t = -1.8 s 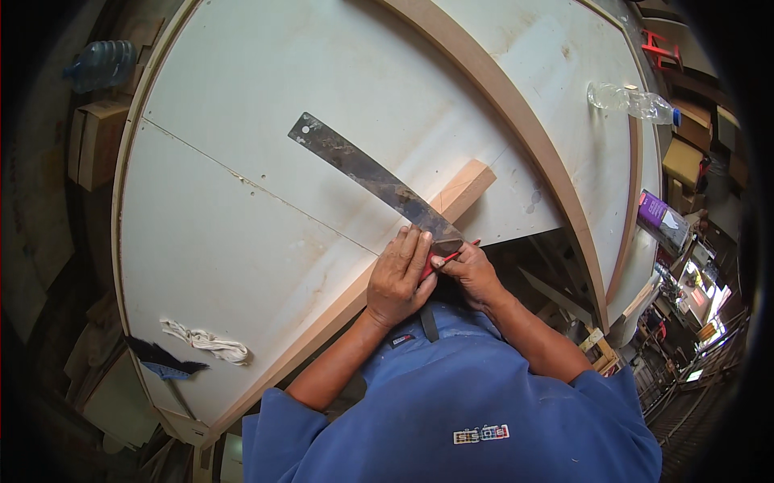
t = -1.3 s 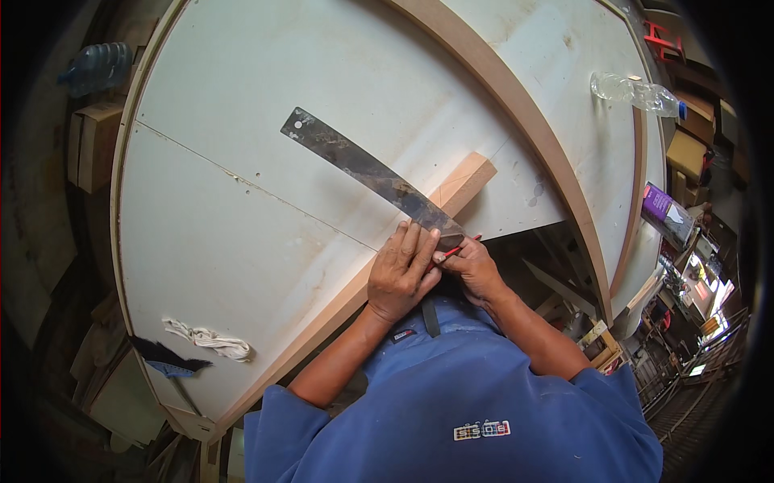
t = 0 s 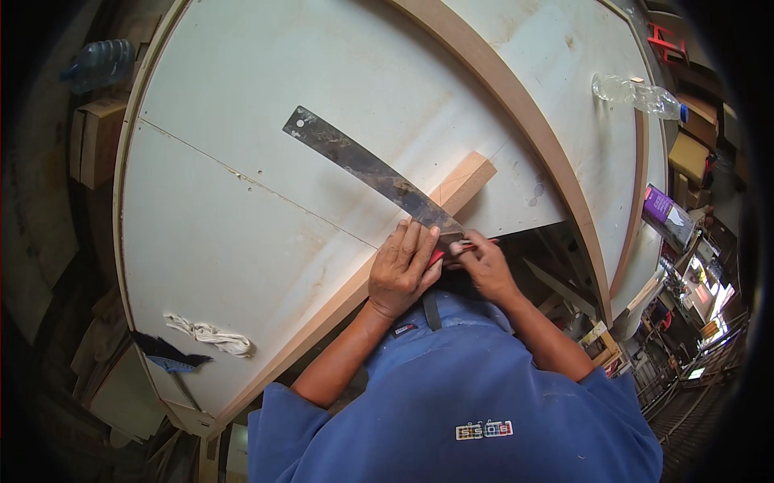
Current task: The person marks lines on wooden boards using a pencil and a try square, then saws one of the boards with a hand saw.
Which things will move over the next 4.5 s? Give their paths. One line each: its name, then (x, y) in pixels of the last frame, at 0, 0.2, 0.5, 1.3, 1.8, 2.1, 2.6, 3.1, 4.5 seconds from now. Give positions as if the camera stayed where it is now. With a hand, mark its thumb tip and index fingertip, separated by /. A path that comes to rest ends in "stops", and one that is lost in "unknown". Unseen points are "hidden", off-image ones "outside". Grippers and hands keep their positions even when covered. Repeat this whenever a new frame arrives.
metal try square with red handle: (380, 176) (381, 179) (387, 187) (394, 205) (396, 205) (397, 206) (398, 207) (411, 224) (612, 294)
red pencil: (474, 245) (517, 243) (506, 221) (485, 209) (482, 213) (479, 208) (484, 212) (500, 213) (576, 276)
long wooden board: (329, 316) (329, 316) (329, 316) (329, 316) (329, 316) (329, 316) (329, 316) (329, 316) (331, 212)
right hand: (455, 247)/(448, 235) (527, 229)/(496, 231) (510, 220)/(496, 224) (467, 212)/(472, 210) (467, 215)/(474, 213) (461, 212)/(469, 210) (469, 214)/(474, 213) (483, 215)/(481, 206) (574, 276)/(571, 281)

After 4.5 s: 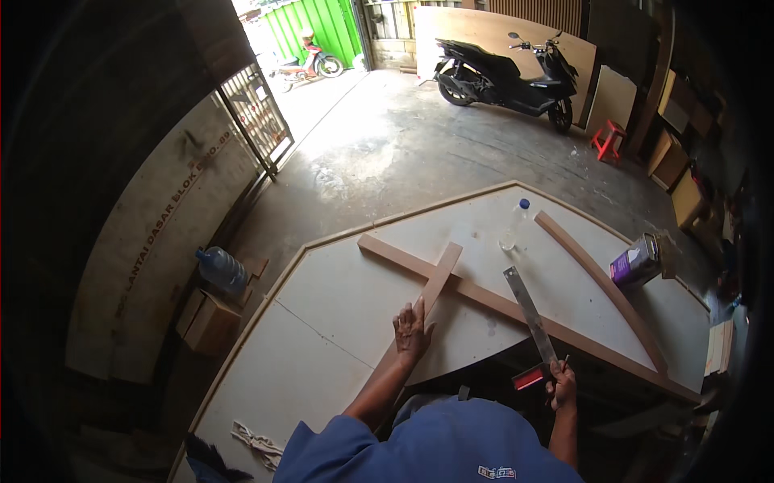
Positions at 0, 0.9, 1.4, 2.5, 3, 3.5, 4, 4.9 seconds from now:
metal try square with red handle: (533, 324) (568, 269) (566, 271) (566, 271) (566, 271) (566, 271) hidden hidden
red pencil: (565, 365) hidden hidden (586, 314) (586, 314) (586, 314) hidden hidden
long wooden board: (375, 384) (240, 448) stops
left hand: (432, 325)/(420, 300) outside outside outside outside outside outside outside
right hand: (554, 361)/(557, 367) (571, 285)/(566, 290) (567, 299)/(566, 301) (509, 437)/(511, 443) (525, 472)/(522, 467) (534, 481)/(533, 474) (522, 482)/(521, 479) outside

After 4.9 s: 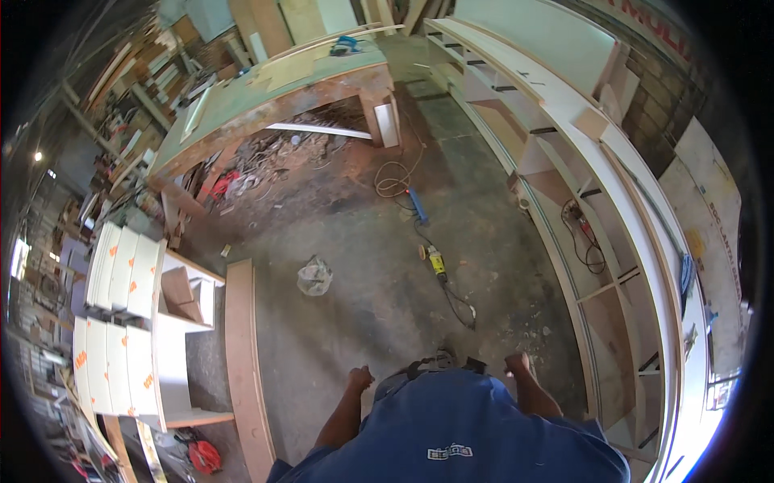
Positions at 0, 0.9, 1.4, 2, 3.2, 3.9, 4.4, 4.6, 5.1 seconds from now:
left hand: (372, 367)/(370, 380) (380, 213)/(374, 221) (407, 195)/(401, 199) (426, 154)/(423, 162) (418, 87)/(417, 92) (396, 60)/(398, 62) (421, 64)/(421, 68) (423, 55)/(424, 59) (403, 51)/(405, 54)
right hand: (508, 371)/(509, 369) (508, 293)/(510, 290) (513, 228)/(515, 233) (503, 156)/(504, 157) (450, 47)/(452, 49) (427, 33)/(428, 35) (406, 29)/(406, 31) (389, 28)/(390, 29) (369, 32)/(369, 34)

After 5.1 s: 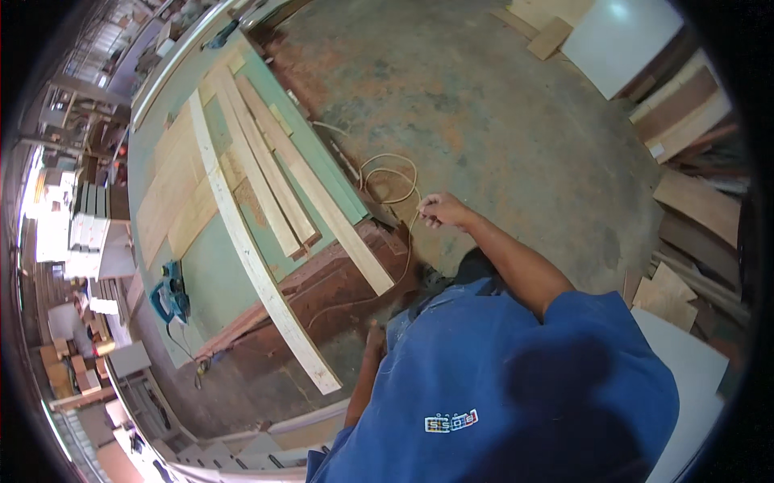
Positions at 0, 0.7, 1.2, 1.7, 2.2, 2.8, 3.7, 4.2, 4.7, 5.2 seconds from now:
hand saw: hidden hidden hidden hidden (399, 206) (455, 295) (331, 479) outside (229, 434) (183, 419)
left hand: (390, 328)/(388, 332) (487, 362)/(487, 366) (505, 344)/(508, 347) (517, 328)/(521, 333) (493, 314)/(496, 323) (461, 310)/(458, 319) (318, 480)/(322, 477) outside (213, 453)/(217, 450) (234, 450)/(240, 447)
right hand: (421, 210)/(419, 212) (371, 212)/(363, 209) (371, 212)/(365, 212) (369, 205)/(362, 207) (392, 201)/(390, 203) (438, 280)/(434, 279) (306, 442)/(295, 439) (290, 407)/(287, 391) (236, 406)/(238, 407) (185, 406)/(187, 405)

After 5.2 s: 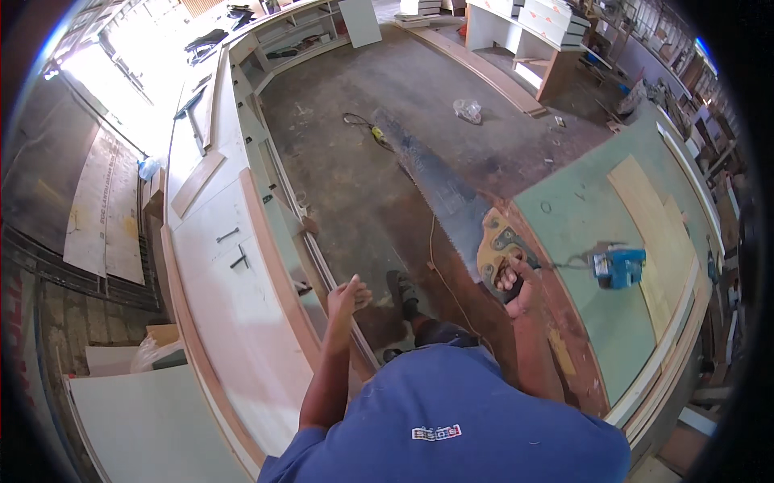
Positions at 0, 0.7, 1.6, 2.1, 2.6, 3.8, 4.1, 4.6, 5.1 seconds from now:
hand saw: (457, 211) (367, 93) (320, 38) (293, 34) (279, 28) (237, 15) (233, 23) (230, 28) (231, 31)
left hand: (356, 276)/(363, 285) (318, 157)/(326, 169) (275, 107)/(280, 112) (276, 102)/(279, 108) (255, 57)/(254, 63) (226, 52)/(218, 56) (225, 54)/(221, 58) (224, 52)/(221, 56) (219, 51)/(219, 54)
right hand: (515, 259)/(513, 261) (402, 93)/(406, 97) (340, 35)/(343, 37) (303, 32)/(305, 32) (286, 28)/(287, 27) (247, 9)/(247, 9) (242, 17)/(242, 18) (238, 23)/(237, 24) (240, 26)/(238, 27)

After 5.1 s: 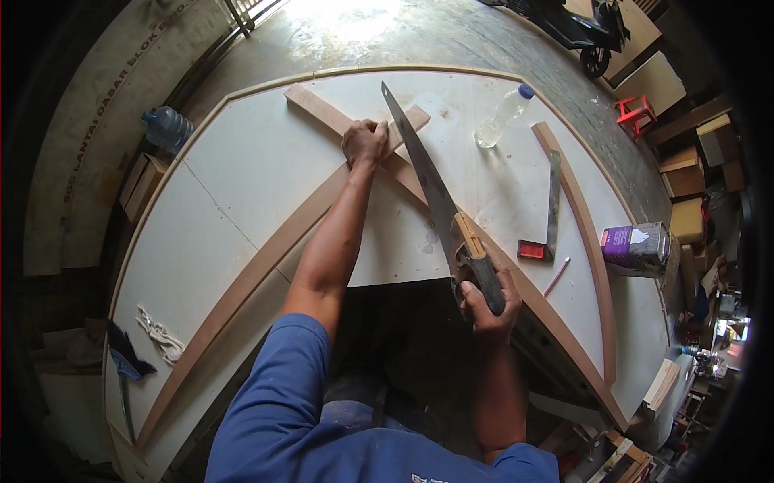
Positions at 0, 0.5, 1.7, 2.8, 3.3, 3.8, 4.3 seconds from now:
hand saw: (443, 206) (442, 212) (453, 219) (455, 222) (455, 223) stops
right hand: (470, 287)/(481, 250) (470, 292)/(482, 255) (488, 296)/(497, 255) (489, 296)/(497, 254) (488, 298)/(495, 257) stops

